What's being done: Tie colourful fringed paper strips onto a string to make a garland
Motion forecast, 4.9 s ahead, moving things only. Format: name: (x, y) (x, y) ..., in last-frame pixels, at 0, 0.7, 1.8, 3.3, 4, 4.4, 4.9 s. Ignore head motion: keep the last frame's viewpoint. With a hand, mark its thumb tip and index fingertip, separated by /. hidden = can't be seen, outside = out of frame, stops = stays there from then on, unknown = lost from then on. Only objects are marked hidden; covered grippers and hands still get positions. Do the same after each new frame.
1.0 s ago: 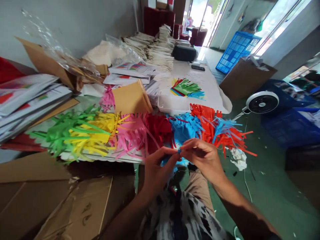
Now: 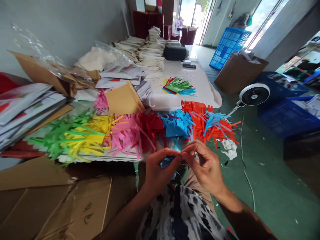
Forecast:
light blue fringed paper tassel: (170, 161) (169, 160) (172, 160) (175, 163) stops
right hand: (183, 154)/(184, 157) (184, 154)/(184, 156) (187, 153)/(184, 152) (188, 155)/(188, 155) (190, 153)/(190, 155) (189, 154)/(187, 155) (189, 158)/(189, 159)

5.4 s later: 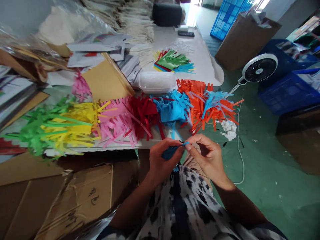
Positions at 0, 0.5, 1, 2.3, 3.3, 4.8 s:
light blue fringed paper tassel: (171, 153) (174, 153) (176, 150) (184, 167) (187, 164) (215, 95)
left hand: (184, 147)/(182, 147) (187, 145)/(184, 148) (186, 145)/(186, 147) (191, 154)/(189, 160) (192, 152)/(190, 157) (186, 161)/(182, 169)
right hand: (187, 145)/(186, 145) (187, 147)/(183, 144) (191, 143)/(190, 138) (211, 138)/(208, 144) (197, 143)/(198, 148) (213, 112)/(204, 105)

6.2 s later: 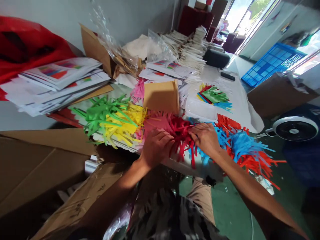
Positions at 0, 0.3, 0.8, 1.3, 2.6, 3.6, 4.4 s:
red fringed paper sheet: (180, 131) (181, 130) (186, 131) (193, 133) (314, 163) (271, 190) (268, 189)
left hand: (174, 141)/(174, 140) (172, 129)/(174, 129) (179, 126)/(182, 124) (182, 128)/(187, 124) (170, 126)/(178, 119) (253, 195)/(268, 179) (254, 191)/(256, 189)
right hand: (190, 132)/(189, 134) (192, 127)/(194, 127) (196, 130)/(196, 129) (205, 130)/(205, 129) outside (263, 201)/(278, 176) (266, 197)/(269, 198)

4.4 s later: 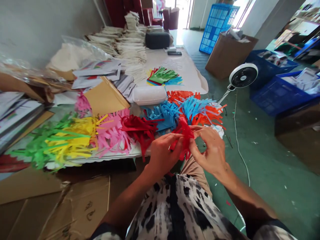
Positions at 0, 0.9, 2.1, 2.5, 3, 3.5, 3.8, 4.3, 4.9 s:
red fringed paper sheet: (185, 133) (179, 134) (179, 140) (179, 140) (182, 138) (184, 147) (181, 146) (179, 143) (178, 144)
left hand: (184, 140)/(186, 139) (181, 134)/(177, 130) (168, 157)/(174, 134) (176, 148)/(182, 144) (162, 145)/(166, 141) (180, 154)/(184, 152) (176, 157)/(180, 153) (172, 145)/(169, 147) (170, 144)/(167, 147)
right hand: (191, 140)/(191, 140) (188, 134)/(188, 138) (187, 153)/(183, 148) (185, 151)/(188, 135) (211, 133)/(206, 125) (203, 163)/(194, 143) (191, 157)/(184, 151) (188, 142)/(190, 147) (187, 142)/(190, 146)

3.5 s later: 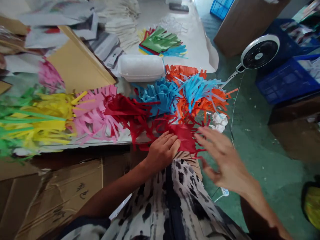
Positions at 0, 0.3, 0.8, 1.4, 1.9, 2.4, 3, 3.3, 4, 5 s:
red fringed paper sheet: (181, 137) (178, 136) (176, 132) (175, 133) (180, 131) (180, 130) (178, 133) (180, 135) (176, 134) (177, 138)
left hand: (176, 145)/(181, 142) (171, 148)/(176, 143) (167, 134)/(163, 136) (165, 132)/(162, 135) (170, 137)/(181, 132) (169, 142)/(182, 138) (169, 145)/(176, 139) (171, 141)/(175, 137) (167, 134)/(164, 132) (168, 144)/(171, 141)
right hand: (202, 156)/(194, 136) (187, 148)/(181, 141) (186, 132)/(188, 137) (185, 131)/(187, 135) (187, 131)/(190, 131) (189, 147)/(182, 139) (187, 142)/(182, 140) (189, 140)/(186, 137) (186, 134)/(190, 132) (188, 142)/(186, 140)

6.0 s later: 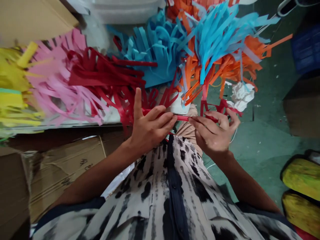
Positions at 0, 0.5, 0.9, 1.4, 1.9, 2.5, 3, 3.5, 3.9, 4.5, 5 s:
red fringed paper sheet: (183, 118) (182, 119) (183, 117) (183, 118) (180, 116) (177, 121) (176, 129) (153, 170) (139, 127) (37, 129) (99, 122)
left hand: (170, 120)/(179, 122) (172, 122)/(179, 124) (178, 118)/(176, 119) (175, 117)/(169, 116) (169, 112)/(177, 108) (167, 128)/(172, 124) (170, 134)/(174, 130) (169, 156)/(167, 143) (146, 109)/(145, 108) unknown
right hand: (197, 126)/(189, 122) (190, 124)/(187, 121) (193, 119)/(190, 118) (192, 117)/(194, 118) (192, 117)/(193, 115) (187, 125)/(184, 123) (187, 129)/(178, 131) (178, 125)/(172, 126) (141, 86)/(147, 97) (140, 96)/(112, 95) (124, 11)/(128, 11)

